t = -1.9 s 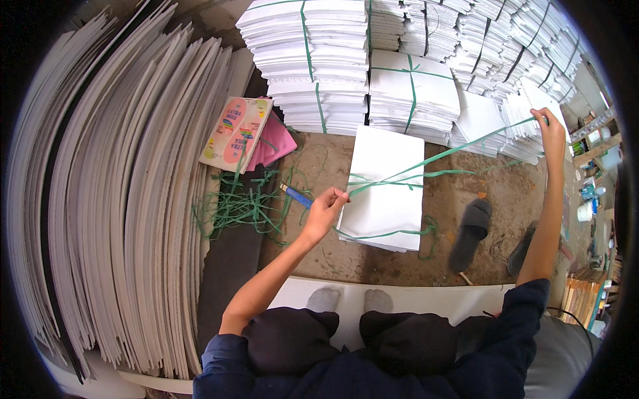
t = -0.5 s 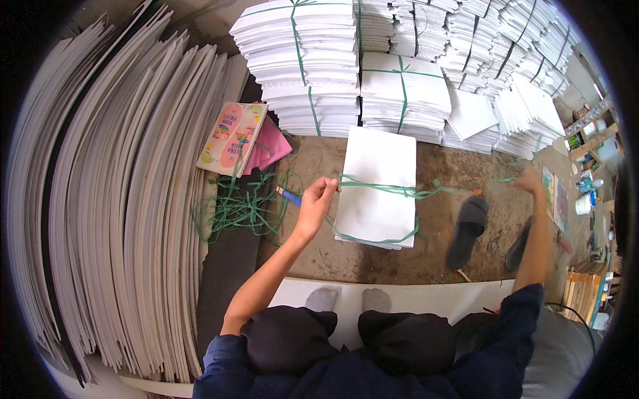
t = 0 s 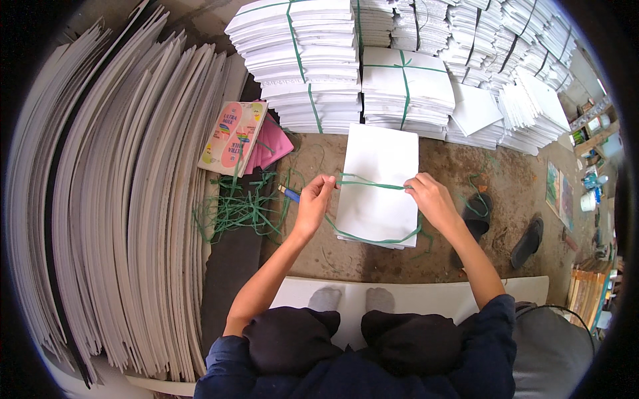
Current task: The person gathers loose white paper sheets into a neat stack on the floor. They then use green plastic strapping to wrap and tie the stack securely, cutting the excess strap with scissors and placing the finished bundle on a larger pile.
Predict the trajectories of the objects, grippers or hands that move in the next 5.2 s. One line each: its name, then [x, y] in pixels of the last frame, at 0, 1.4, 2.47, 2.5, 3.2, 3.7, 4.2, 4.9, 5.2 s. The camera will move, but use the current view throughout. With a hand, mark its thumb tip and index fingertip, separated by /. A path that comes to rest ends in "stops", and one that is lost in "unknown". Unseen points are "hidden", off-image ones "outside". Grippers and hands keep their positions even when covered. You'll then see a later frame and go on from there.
stack of white paper sheets: [379, 186] [384, 182] [381, 182] [381, 181] [382, 184] [382, 186] [379, 187] [372, 196] [372, 195]
green plastic strap: [377, 185] [377, 167] [385, 178] [385, 177] [387, 181] [387, 176] [380, 181] [378, 190] [378, 189]
left hand: [332, 177]/[337, 189] [354, 161]/[351, 168] [367, 191]/[360, 192] [370, 200]/[362, 197] [369, 242]/[376, 222] [344, 250]/[322, 229] [319, 226]/[351, 219] [334, 232]/[353, 230] [337, 233]/[355, 231]
right hand: [408, 196]/[410, 186] [421, 129]/[424, 138] [408, 155]/[413, 153] [407, 154]/[411, 151] [402, 152]/[406, 153] [435, 158]/[435, 149] [427, 134]/[414, 136] [414, 141]/[392, 149] [414, 139]/[392, 148]

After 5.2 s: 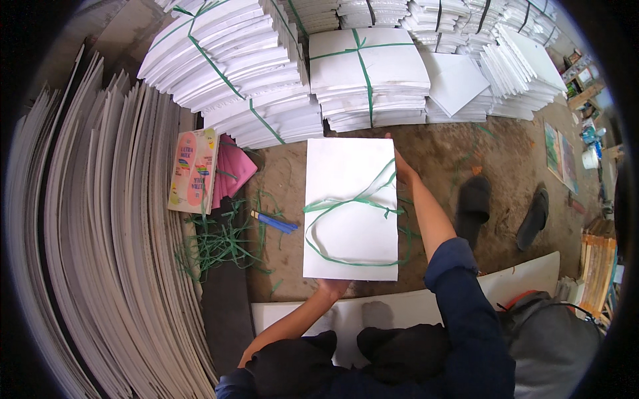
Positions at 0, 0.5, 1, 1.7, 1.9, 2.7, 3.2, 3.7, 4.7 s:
stack of white paper sheets: [350, 207] [343, 210] [339, 200] [346, 210] stops
left hand: [320, 255]/[340, 246] [309, 247]/[326, 243] [279, 203]/[302, 201] [315, 186]/[306, 183] [294, 185]/[291, 197] [267, 192]/[262, 210] [226, 199]/[229, 213] [286, 219]/[281, 219] [255, 196]/[249, 201]
right hand: [388, 134]/[366, 146] [403, 155]/[391, 160] [407, 219]/[406, 212] [362, 228]/[371, 212] [369, 227]/[374, 223] [448, 212]/[454, 215] [471, 169]/[472, 178] [430, 205]/[422, 217] [452, 168]/[455, 184]

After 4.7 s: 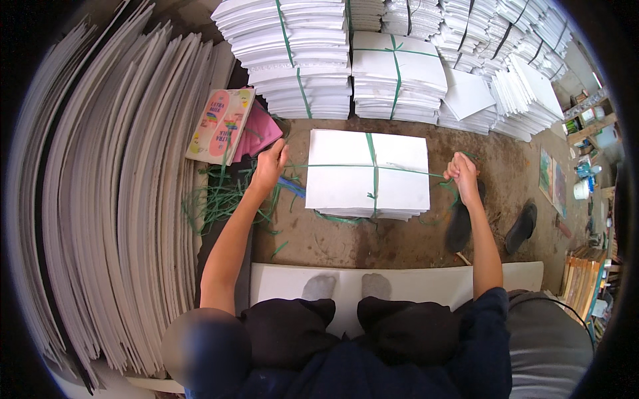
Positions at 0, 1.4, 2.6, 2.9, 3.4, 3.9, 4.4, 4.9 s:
stack of white paper sheets: [367, 172] [366, 178] [373, 175] [373, 175] [369, 179] [369, 188] [369, 181] [371, 175]
green plastic strap: [375, 167] [368, 175] [377, 166] [374, 173] [373, 176] [374, 184] [374, 177] [376, 159]
left hand: [286, 148]/[280, 151] [303, 174]/[311, 176] [272, 129]/[273, 147] [278, 143]/[279, 159] [301, 177]/[309, 180] [303, 186]/[314, 184] [305, 180]/[321, 179] [311, 176]/[316, 177]
right hand: [457, 153]/[458, 167] [426, 184]/[420, 183] [474, 159]/[473, 175] [461, 166]/[461, 180] [426, 188]/[417, 187] [425, 198]/[420, 195] [416, 196]/[412, 193] [423, 199]/[416, 198]

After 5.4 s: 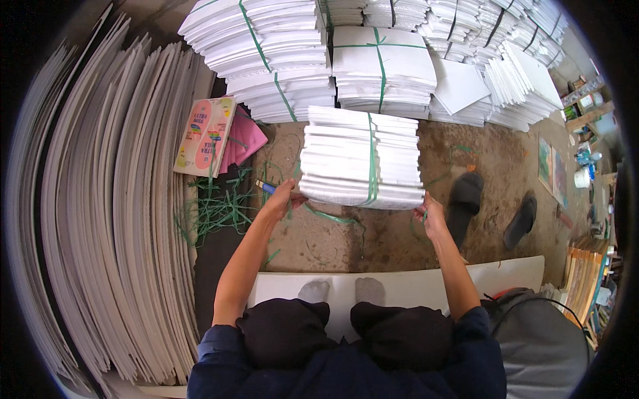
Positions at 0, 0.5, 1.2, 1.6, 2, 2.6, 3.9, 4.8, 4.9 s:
stack of white paper sheets: [361, 158] [363, 161] [359, 175] [354, 178] stops
green plastic strap: [372, 165] [376, 168] [358, 173] [353, 175] [355, 177] [354, 178] [359, 177] stops
left hand: [292, 180]/[301, 185] [311, 202]/[304, 201] [304, 151]/[290, 161] [318, 175]/[308, 174] [334, 211]/[325, 204] [331, 219]/[324, 203] [352, 199]/[344, 197] [353, 214]/[347, 212] [351, 215]/[345, 212]
right hand: [426, 192]/[415, 196] [415, 212]/[418, 214] [418, 165]/[432, 178] [401, 169]/[409, 171] [362, 204]/[369, 201] [361, 218]/[368, 207] [366, 212]/[365, 209] [351, 196]/[354, 195] [350, 196]/[356, 194]

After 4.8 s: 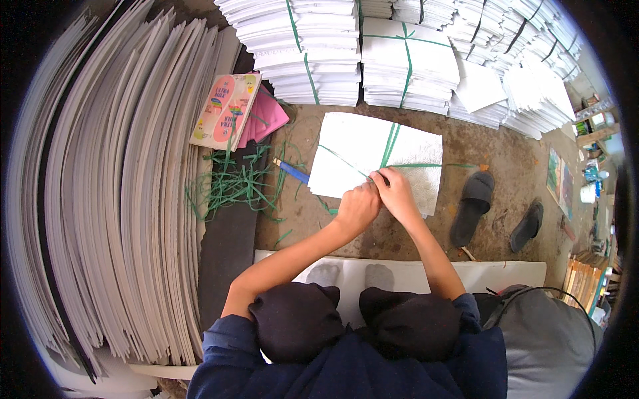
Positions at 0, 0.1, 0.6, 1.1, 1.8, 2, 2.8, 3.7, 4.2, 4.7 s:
left hand: [374, 197]/[368, 194] [372, 197]/[367, 194] [367, 195]/[362, 191] [380, 178]/[371, 167] [375, 180]/[369, 176] [376, 180]/[370, 175] [376, 181]/[370, 176] [378, 180]/[372, 175] [380, 177]/[375, 172] [366, 160]/[367, 166]
right hand: [375, 177]/[377, 177] [374, 177]/[379, 177] [369, 181]/[376, 182] [404, 194]/[408, 191] [395, 184]/[399, 180] [396, 186]/[404, 182] [403, 188]/[402, 182] [393, 177]/[399, 168] [388, 174]/[397, 159] [401, 168]/[411, 152]

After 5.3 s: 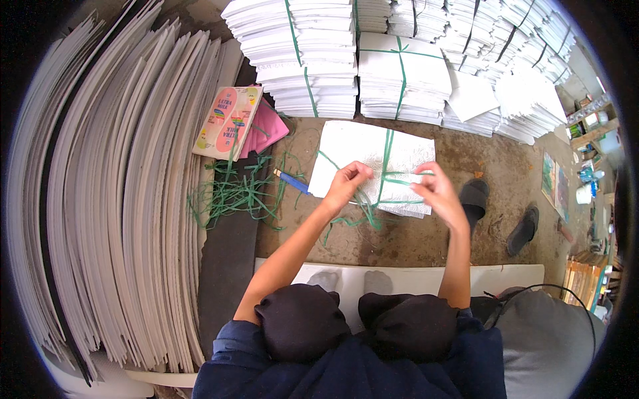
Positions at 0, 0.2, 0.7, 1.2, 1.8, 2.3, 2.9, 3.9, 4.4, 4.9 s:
green plastic strap: [384, 173] [397, 174] [394, 173] [387, 172] [383, 172] [378, 171] [390, 174] [398, 172] stops
left hand: [370, 171]/[370, 176] [370, 175]/[368, 177] [367, 205]/[369, 194] [371, 176]/[361, 175] [353, 160]/[347, 169] [354, 160]/[348, 170] [376, 163]/[366, 165] [390, 177]/[388, 176] [392, 188]/[387, 178] [389, 178]/[385, 172]
right hand: [413, 187]/[417, 174] [465, 175]/[471, 171] [463, 180]/[467, 166] [394, 172]/[401, 162] [395, 171]/[395, 163] [380, 172]/[383, 162] [417, 181]/[412, 174] [413, 159]/[414, 178] [432, 161]/[428, 179] [431, 164]/[428, 182]

